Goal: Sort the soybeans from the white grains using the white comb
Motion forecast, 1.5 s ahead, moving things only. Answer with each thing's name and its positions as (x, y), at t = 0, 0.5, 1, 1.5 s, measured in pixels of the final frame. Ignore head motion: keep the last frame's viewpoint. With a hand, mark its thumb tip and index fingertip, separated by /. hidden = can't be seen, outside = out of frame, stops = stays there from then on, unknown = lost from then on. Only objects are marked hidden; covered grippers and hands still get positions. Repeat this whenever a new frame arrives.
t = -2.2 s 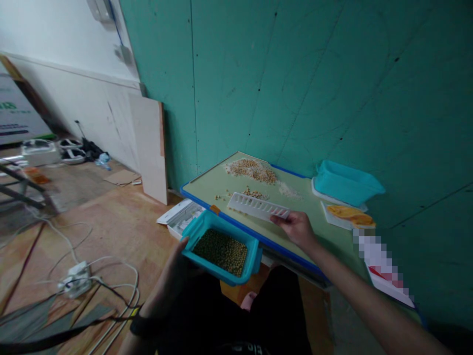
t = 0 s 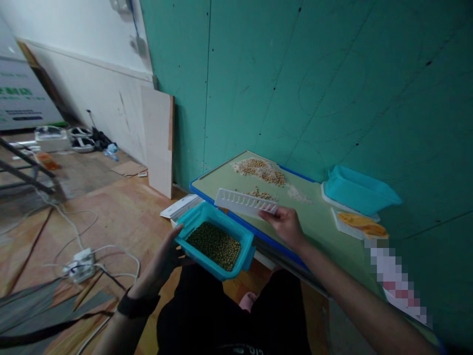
white slotted plastic comb: (246, 204) (257, 183) (246, 184) (244, 189)
right hand: (257, 210)/(257, 211) (264, 192)/(264, 194) (253, 193)/(254, 196) (252, 197)/(251, 199)

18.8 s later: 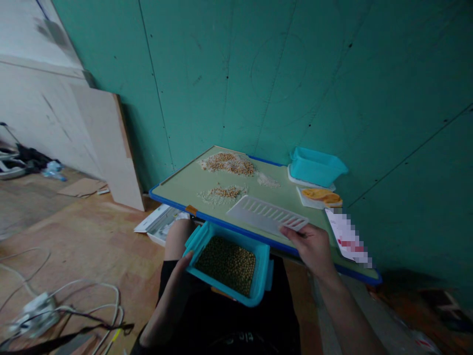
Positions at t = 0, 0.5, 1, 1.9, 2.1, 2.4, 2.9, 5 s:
white slotted plastic comb: (268, 216) (268, 193) (261, 196) (259, 205) (258, 205) (258, 206) (253, 206) (251, 203)
right hand: (281, 224)/(279, 223) (278, 203)/(276, 205) (271, 205)/(270, 207) (270, 213)/(269, 212) (269, 214)/(269, 212) (268, 214)/(269, 212) (263, 213)/(264, 213) (261, 214)/(261, 215)

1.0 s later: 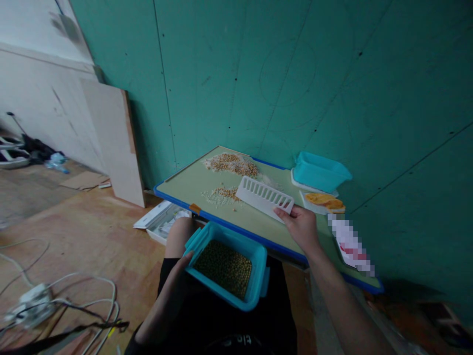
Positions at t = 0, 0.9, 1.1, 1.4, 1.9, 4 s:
white slotted plastic comb: (265, 198) (263, 207) (262, 207) (262, 208) (257, 208) (256, 204)
right hand: (275, 208)/(273, 210) (273, 216)/(273, 215) (273, 217)/(272, 215) (272, 217)/(272, 215) (267, 216)/(267, 216) (265, 216)/(264, 217)

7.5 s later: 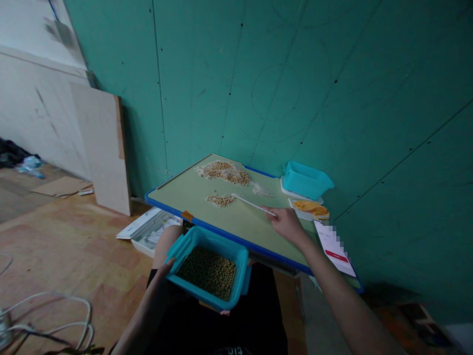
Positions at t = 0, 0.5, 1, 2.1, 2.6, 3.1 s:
white slotted plastic comb: (254, 205) (251, 197) (229, 193) (263, 191) (252, 191) (234, 189)
right hand: (270, 215)/(259, 206) (266, 209)/(258, 200) (248, 207)/(238, 197) (276, 207)/(269, 203) (261, 205)/(258, 204) (248, 205)/(242, 201)

